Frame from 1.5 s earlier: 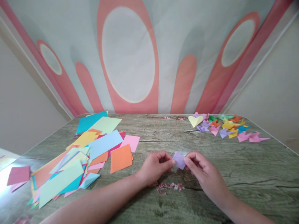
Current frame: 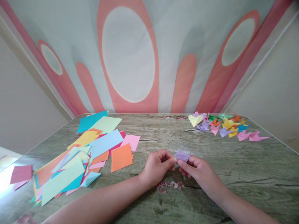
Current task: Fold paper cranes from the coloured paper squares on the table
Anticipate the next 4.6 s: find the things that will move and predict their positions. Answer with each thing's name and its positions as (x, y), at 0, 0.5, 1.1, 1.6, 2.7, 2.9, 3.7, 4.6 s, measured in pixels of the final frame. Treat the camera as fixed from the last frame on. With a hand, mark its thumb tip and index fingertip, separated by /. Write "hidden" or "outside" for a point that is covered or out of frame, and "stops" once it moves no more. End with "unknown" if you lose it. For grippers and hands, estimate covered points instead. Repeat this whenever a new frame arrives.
lavender folded origami paper: (182, 156) (178, 163) (177, 159) (178, 157) (177, 161) (178, 166) (174, 163) (175, 165)
left hand: (178, 159)/(174, 164) (179, 164)/(174, 166) (174, 157)/(168, 151) (175, 159)/(167, 153) (176, 160)/(174, 160) (179, 164)/(176, 163) (170, 166)/(175, 163) (172, 159)/(169, 161)
right hand: (179, 161)/(180, 170) (176, 169)/(180, 176) (181, 162)/(185, 170) (182, 161)/(186, 168) (183, 161)/(179, 163) (179, 164)/(180, 170) (182, 164)/(179, 162) (180, 163)/(180, 163)

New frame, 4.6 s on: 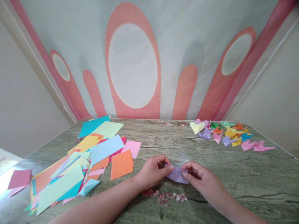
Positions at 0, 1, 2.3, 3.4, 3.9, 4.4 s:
left hand: (174, 168)/(171, 170) (178, 175)/(173, 171) (179, 174)/(172, 172) (173, 161)/(172, 164) stops
right hand: (183, 173)/(182, 172) (184, 170)/(185, 179) (182, 175)/(179, 176) (183, 176)/(179, 169) (182, 178)/(178, 169) (183, 174)/(178, 173)

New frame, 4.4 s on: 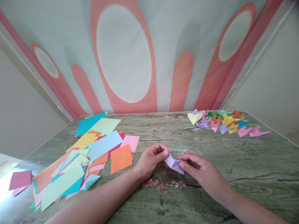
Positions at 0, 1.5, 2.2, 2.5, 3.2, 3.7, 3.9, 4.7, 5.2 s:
lavender folded origami paper: (174, 164) (180, 168) (178, 163) (177, 159) (178, 165) (177, 171) (177, 171) (174, 160) (176, 163)
left hand: (170, 152)/(169, 154) (178, 163)/(182, 162) (173, 159)/(176, 161) (173, 156)/(173, 158) (175, 160)/(174, 163) (177, 167)/(178, 169) (175, 166)/(177, 169) (171, 157)/(170, 160) (173, 155)/(170, 157)
right hand: (181, 163)/(176, 162) (182, 165)/(179, 166) (184, 160)/(184, 164) (190, 154)/(186, 154) (183, 163)/(182, 166) (181, 166)/(184, 172) (181, 166)/(183, 172) (182, 167)/(179, 162) (181, 163)/(181, 168)

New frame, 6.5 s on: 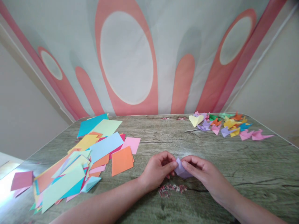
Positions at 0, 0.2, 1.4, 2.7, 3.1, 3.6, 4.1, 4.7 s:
lavender folded origami paper: (182, 170) (182, 170) (180, 171) (179, 171) (178, 169) (176, 165) (176, 163) (178, 166)
left hand: (179, 163)/(176, 165) (180, 165)/(177, 166) (177, 159)/(173, 161) (176, 159)/(172, 160) (176, 158)/(172, 160) (171, 154)/(170, 157) (174, 158)/(170, 155) (175, 163)/(171, 165)
right hand: (183, 163)/(180, 169) (183, 163)/(182, 170) (181, 164)/(181, 172) (181, 168)/(182, 170) (182, 167)/(180, 168) (184, 171)/(178, 168) (185, 172)/(177, 170) (188, 167)/(181, 167)

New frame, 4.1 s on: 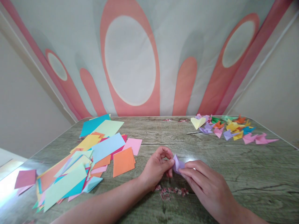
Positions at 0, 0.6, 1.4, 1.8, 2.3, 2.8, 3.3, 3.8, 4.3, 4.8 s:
lavender folded origami paper: (178, 165) (180, 168) (180, 167) (180, 168) (178, 170) (182, 166) (180, 165) (183, 183) (184, 181) (187, 184)
left hand: (176, 160)/(172, 157) (177, 165)/(173, 167) (177, 168)/(181, 163) (177, 168)/(180, 166) (177, 167)/(178, 159) (185, 175)/(179, 163) (183, 167)/(176, 167) (185, 177)/(179, 168) (186, 176)/(181, 171) (186, 178)/(181, 171)
right hand: (187, 174)/(179, 173) (190, 169)/(183, 170) (191, 168)/(184, 168) (190, 168)/(184, 169) (186, 174)/(183, 176) (186, 173)/(183, 173) (182, 179)/(178, 179) (186, 170)/(180, 163) (186, 170)/(181, 168) (185, 168)/(184, 171)

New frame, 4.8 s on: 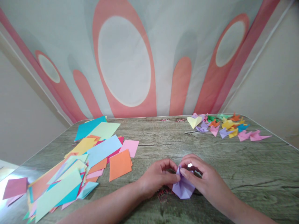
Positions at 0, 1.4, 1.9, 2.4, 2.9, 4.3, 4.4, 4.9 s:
lavender folded origami paper: (184, 185) (187, 188) (189, 190) (188, 191) (188, 188) (182, 190) (181, 190) (187, 192)
left hand: (183, 179)/(178, 172) (179, 167)/(178, 172) (181, 169)/(177, 172) (180, 171)/(177, 172) (182, 173)/(179, 173) (185, 180)/(176, 176) (185, 180)/(176, 176) (181, 169)/(178, 175)
right hand: (182, 169)/(180, 172) (181, 168)/(182, 176) stops

